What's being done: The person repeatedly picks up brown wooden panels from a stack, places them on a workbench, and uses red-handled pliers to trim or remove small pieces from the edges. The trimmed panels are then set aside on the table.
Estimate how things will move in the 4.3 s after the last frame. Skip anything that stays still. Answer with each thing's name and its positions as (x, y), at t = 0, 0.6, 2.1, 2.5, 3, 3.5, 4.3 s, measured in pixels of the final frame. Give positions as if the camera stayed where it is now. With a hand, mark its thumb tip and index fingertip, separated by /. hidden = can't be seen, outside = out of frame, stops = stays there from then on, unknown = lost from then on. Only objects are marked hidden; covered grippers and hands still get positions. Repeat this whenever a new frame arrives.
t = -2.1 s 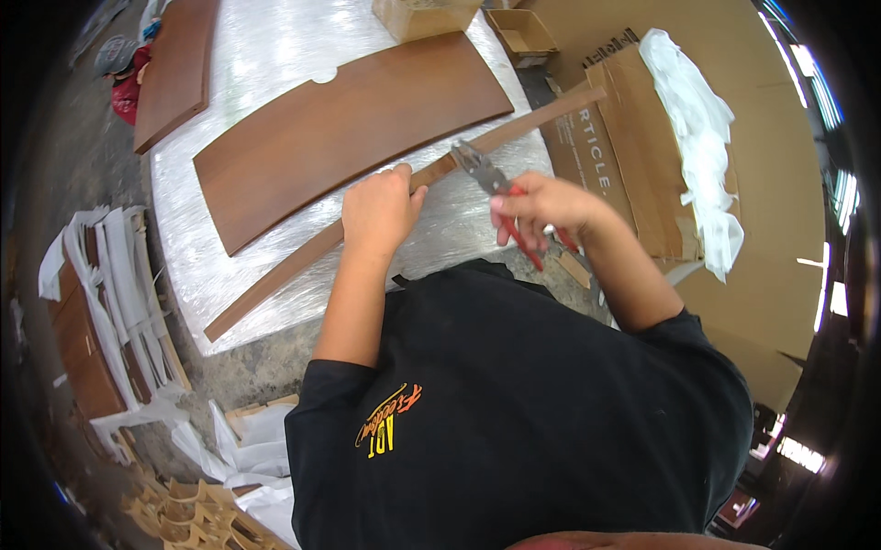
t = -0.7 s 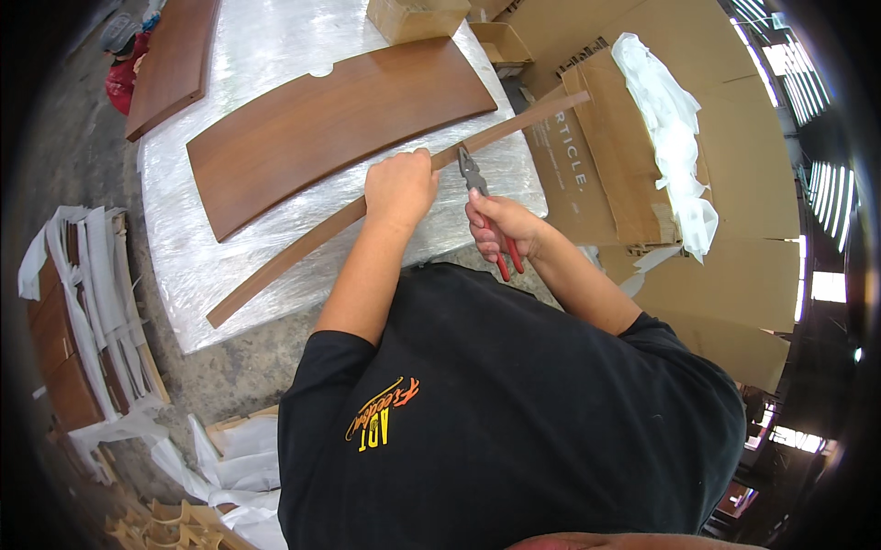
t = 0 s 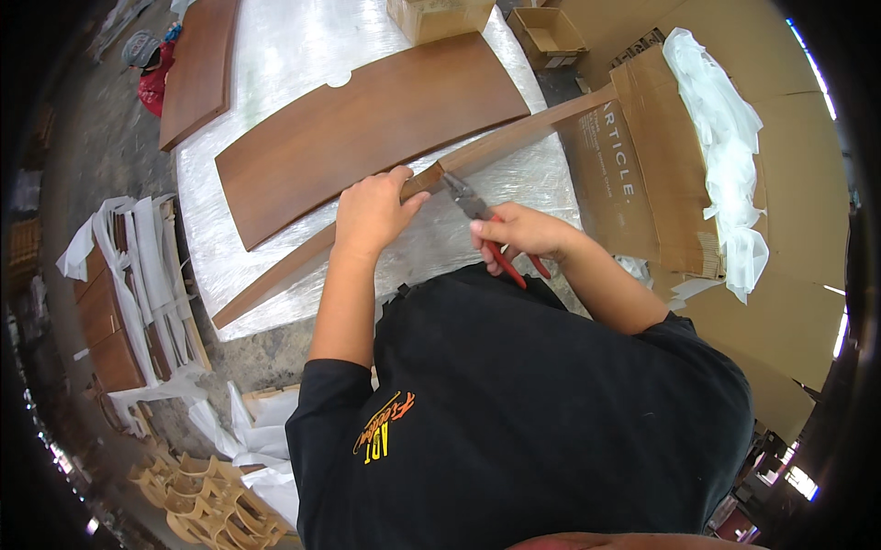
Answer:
red-handled pliers: (485, 223) (462, 230) (477, 87) (539, 20) (567, 255) (543, 240) (543, 240)
brown notched wooden panel: (410, 195) (371, 212) (333, 118) (483, 365) (493, 83) (494, 103) (407, 77)
left hand: (420, 195)/(402, 183) (405, 194)/(390, 186) (396, 172)/(377, 170) (419, 248)/(376, 270) (387, 67)/(369, 93) (403, 252)/(424, 271) (241, 254)/(232, 277)
right hand: (471, 221)/(481, 245) (446, 225)/(447, 240) (493, 56)/(479, 130) outside/(525, 11) (573, 263)/(581, 255) (598, 113)/(619, 102) (554, 72)/(571, 82)

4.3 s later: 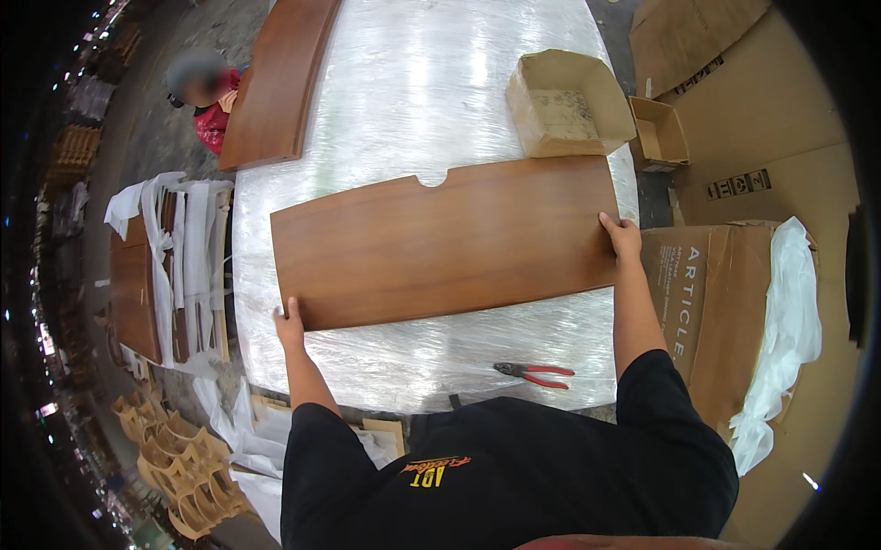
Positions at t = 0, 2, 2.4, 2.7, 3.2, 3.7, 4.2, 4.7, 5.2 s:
brown notched wooden panel: (447, 245) (414, 67) (388, 137) stops
white foam sheet: hidden hidden (316, 487) (316, 487) (328, 484) (256, 490) (267, 497) stops
left hand: (290, 299)/(278, 311) (411, 155)/(414, 163) (446, 351)/(445, 350) (410, 452)/(412, 448) (361, 433)/(369, 432) (286, 485)/(284, 482) (408, 458)/(421, 450) (400, 457)/(406, 450) (395, 498)/(391, 480)
right hand: (598, 215)/(613, 224) (487, 261)/(491, 238) (498, 224)/(503, 207) (503, 195)/(510, 188) (429, 352)/(433, 340) (331, 438)/(327, 433) (344, 440)/(337, 433) (334, 457)/(336, 436) (315, 485)/(324, 466)

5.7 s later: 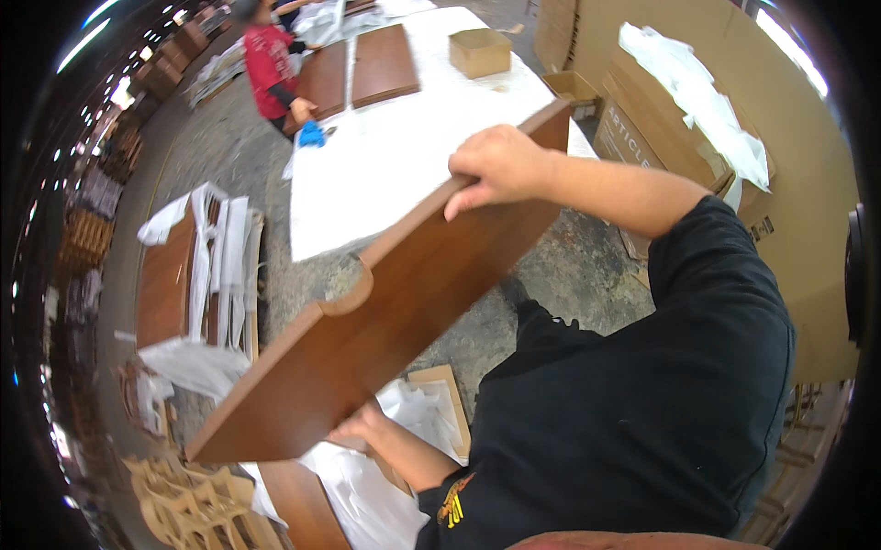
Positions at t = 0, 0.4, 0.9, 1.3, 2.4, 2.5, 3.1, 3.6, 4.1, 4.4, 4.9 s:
red-handled pliers: (533, 166) (533, 166) (533, 166) (525, 208) (457, 157) (456, 156) (453, 152) (457, 159) (452, 147) (448, 149) (427, 146)
brown notched wooden panel: (392, 309) (436, 146) (467, 123) (465, 131) (422, 150) (421, 152) (419, 149) (424, 142) (427, 137) (422, 140) (407, 149)
left hand: (318, 424)/(317, 390) (344, 234)/(360, 225) (423, 140)/(407, 132) (435, 154)/(422, 146) (423, 160)/(409, 153) (421, 159)/(410, 154) (416, 151)/(410, 155) (420, 156)/(405, 152) (420, 150)/(407, 145) (418, 151)/(406, 147) (408, 161)/(397, 157)
right hand: (457, 221)/(472, 173) (491, 98)/(504, 74) (504, 121)/(512, 104) (538, 224)/(540, 211) (480, 174)/(482, 169) (478, 171)/(481, 166) (470, 165)/(476, 159) (454, 165)/(472, 181) (461, 158)/(467, 165) (458, 161)/(470, 162) (427, 147)/(439, 166)

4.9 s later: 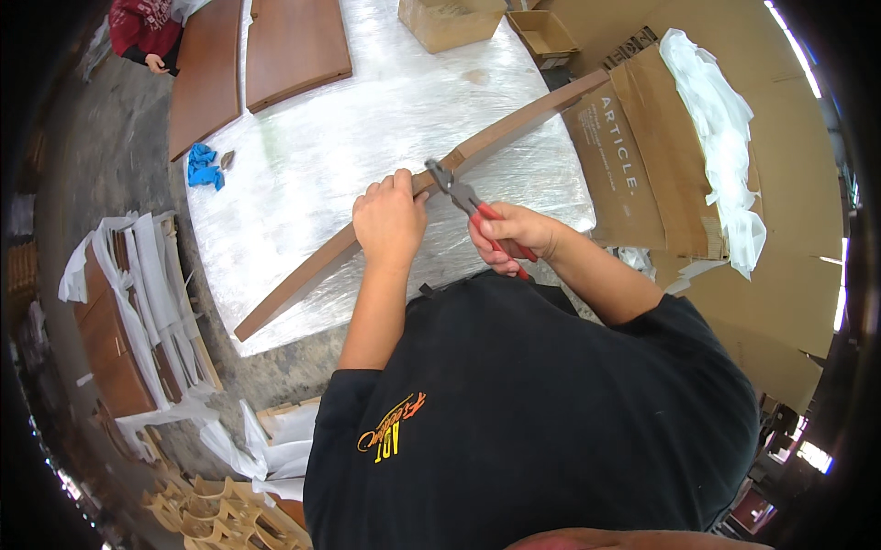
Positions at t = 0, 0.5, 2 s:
red-handled pliers: (475, 210) outside (512, 234)
brown notched wooden panel: (424, 183) (488, 135) (449, 209)
left hand: (423, 195)/(405, 191) (464, 140)/(453, 153) (451, 223)/(434, 219)
right hand: (478, 215)/(490, 240) outside (507, 242)/(511, 253)

